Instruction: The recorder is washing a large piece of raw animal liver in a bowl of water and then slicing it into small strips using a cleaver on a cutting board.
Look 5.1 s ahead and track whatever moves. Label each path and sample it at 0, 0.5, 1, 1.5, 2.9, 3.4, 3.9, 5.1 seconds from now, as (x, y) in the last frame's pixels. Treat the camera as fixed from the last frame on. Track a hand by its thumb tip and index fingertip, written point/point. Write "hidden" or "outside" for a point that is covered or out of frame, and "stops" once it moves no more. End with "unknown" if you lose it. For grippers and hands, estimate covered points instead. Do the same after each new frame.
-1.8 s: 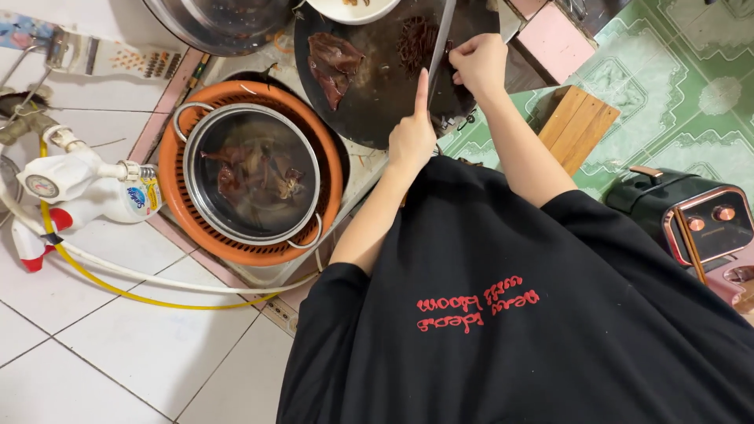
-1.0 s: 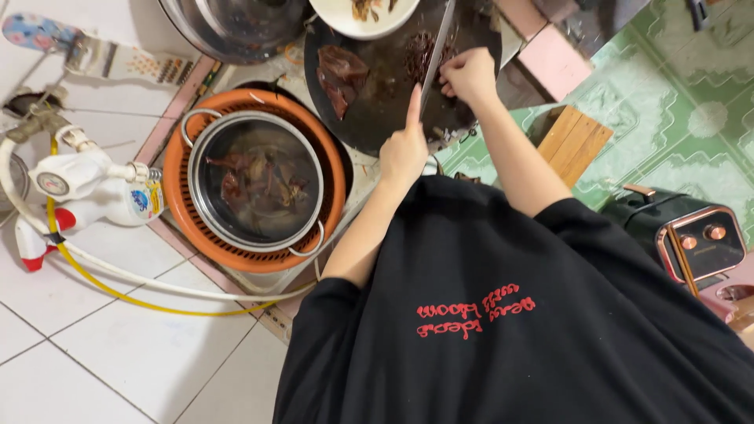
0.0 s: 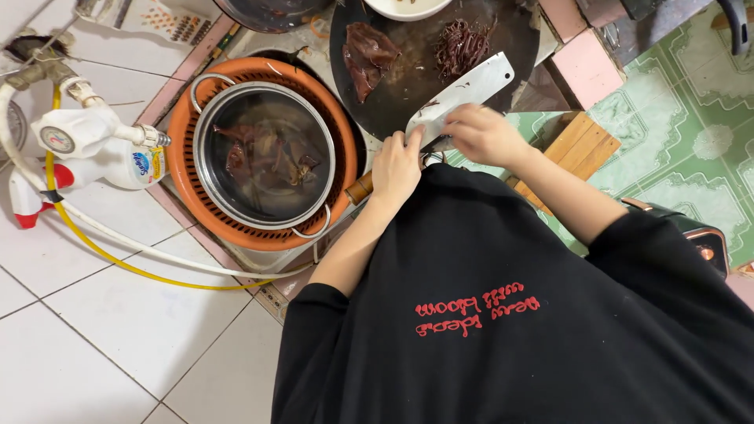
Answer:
steel cleaver with wooden handle: (448, 104) (442, 110) (446, 110) (409, 84) (391, 100) (370, 96) (386, 97) (419, 102)
bunch of thin dark liver strips: (463, 46) (463, 46) (463, 46) (463, 46) (468, 32) (441, 4) outside outside
left hand: (416, 152)/(421, 127) (416, 140)/(421, 119) (411, 147)/(414, 126) (387, 138)/(389, 115) (374, 150)/(372, 131) (362, 147)/(358, 128) (370, 146)/(367, 128) (406, 139)/(407, 124)
right hand: (460, 131)/(449, 123) (432, 110)/(427, 100) (492, 37)/(482, 30) (494, 54)/(507, 31) (445, 61)/(453, 36) unknown

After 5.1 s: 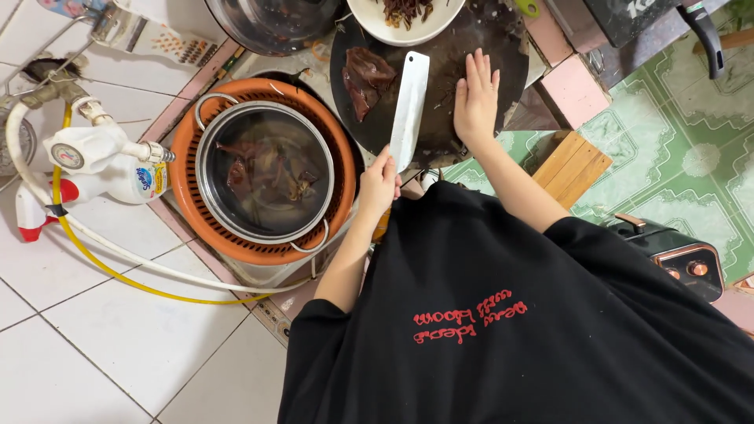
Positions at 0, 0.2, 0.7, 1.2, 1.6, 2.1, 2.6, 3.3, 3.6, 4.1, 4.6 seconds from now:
steel cleaver with wooden handle: (406, 122) (436, 121) (417, 80) (321, 75) (298, 126) (315, 119) (320, 130) stops
flat dark brown piece of liver: (366, 78) (366, 78) (366, 78) (366, 78) (344, 72) (413, 69) (423, 88) (449, 79) (437, 89) (433, 93) (419, 99)
left hand: (393, 158)/(395, 144) (420, 157)/(420, 141) (405, 133)/(405, 109) (318, 121)/(313, 93) (306, 173)/(294, 153) (308, 168)/(303, 147) (404, 92)/(396, 69) (425, 90)/(431, 80) (415, 105)/(424, 86) (414, 102)/(419, 95) (405, 124)/(415, 102)
right hand: (464, 78)/(471, 53) (462, 78)/(469, 54) (439, 9)/outside outside (363, 73)/(371, 54) (430, 58)/(419, 47) (424, 76)/(420, 70) (465, 67)/(456, 52) (443, 86)/(440, 64) (453, 96)/(448, 90) (424, 108)/(427, 96)

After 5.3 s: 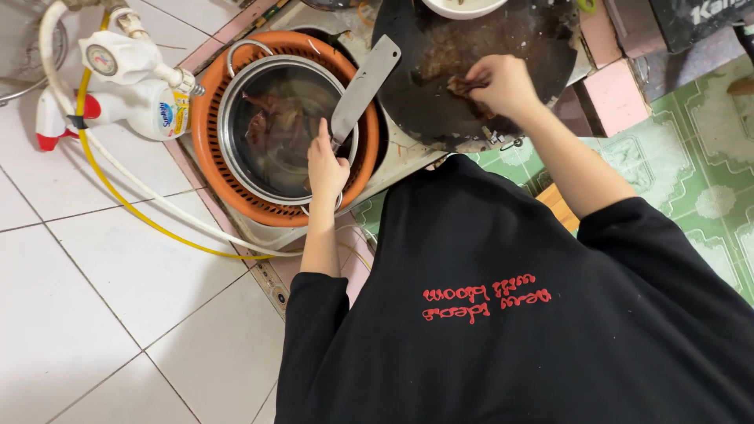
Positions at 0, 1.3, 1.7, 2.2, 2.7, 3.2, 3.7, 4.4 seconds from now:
steel cleaver with wooden handle: (356, 101) (477, 78) (486, 75) (532, 57) (506, 70) (513, 74) stops
flat dark brown piece of liver: (467, 86) (541, 55) (546, 49) (553, 57) (550, 62) stops
left hand: (334, 157)/(318, 120) (449, 119)/(456, 93) (456, 118)/(467, 89) (482, 120)/(515, 72) (463, 122)/(490, 76) (469, 127)/(499, 81) (472, 129)/(500, 79) (478, 131)/(491, 89)
right hand: (474, 91)/(471, 76) (531, 67)/(539, 52) (546, 51)/(547, 46) (544, 51)/(552, 49) (538, 61)/(544, 53) (539, 51)/(544, 51) (538, 49)/(545, 56) (535, 51)/(544, 57)

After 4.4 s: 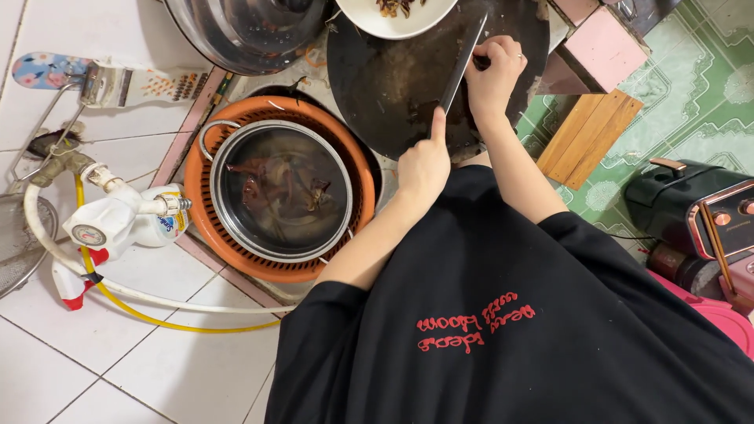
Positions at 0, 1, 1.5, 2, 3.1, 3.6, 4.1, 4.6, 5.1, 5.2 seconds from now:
steel cleaver with wooden handle: (456, 78) (459, 66) (450, 59) (463, 64) (469, 71) (473, 63) (473, 70) (466, 63) (475, 66) (468, 61)
flat dark brown piece of liver: (481, 61) (477, 63) (473, 60) (479, 66) (484, 73) stops
left hand: (434, 151)/(433, 107) (436, 140)/(435, 101) (436, 120)/(426, 77) (437, 142)/(443, 86) (436, 146)/(448, 89) (436, 146)/(447, 89) (439, 149)/(449, 92) (442, 126)/(439, 81) (438, 144)/(448, 90) (437, 140)/(447, 84)
right hand: (465, 53)/(476, 57) (463, 56)/(470, 59) (467, 58)/(472, 52) (469, 56)/(474, 59) (471, 61)/(478, 66) (471, 65)/(478, 68) (473, 68)/(478, 71) stops

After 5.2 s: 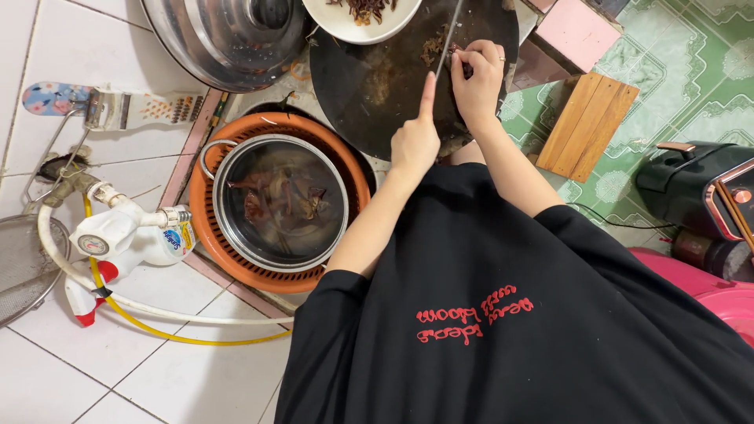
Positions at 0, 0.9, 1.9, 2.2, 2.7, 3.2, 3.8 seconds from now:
steel cleaver with wooden handle: (445, 49) (450, 63) (453, 52) (451, 64) (449, 60) (464, 48) (445, 60)
left hand: (426, 132)/(428, 75) (428, 145)/(428, 89) (435, 126)/(438, 71) (431, 149)/(433, 91) (429, 134)/(431, 78) (440, 124)/(446, 70) (432, 120)/(424, 75)

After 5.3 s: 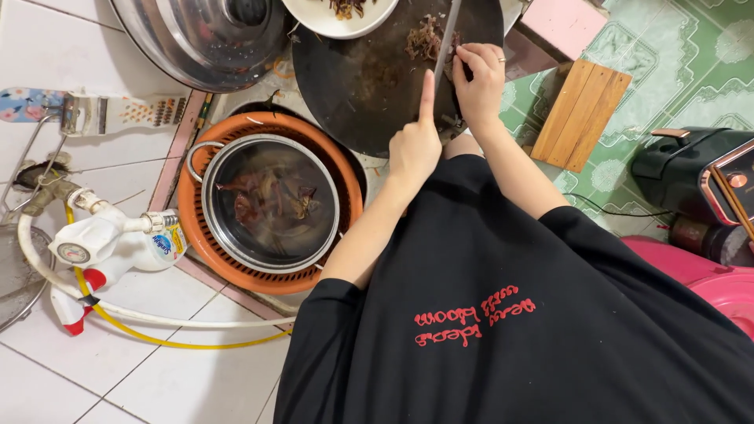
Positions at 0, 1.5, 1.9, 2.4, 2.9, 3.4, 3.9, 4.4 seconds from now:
steel cleaver with wooden handle: (443, 52) (446, 56) (460, 57) (454, 55) (431, 58) (441, 72) (442, 65) (440, 50)
left hand: (426, 124)/(421, 71) (435, 113)/(426, 103) (444, 120)/(437, 110) (437, 111)/(429, 94) (415, 124)/(406, 108) (430, 139)/(421, 125) (429, 137)/(421, 119) (431, 112)/(421, 102)

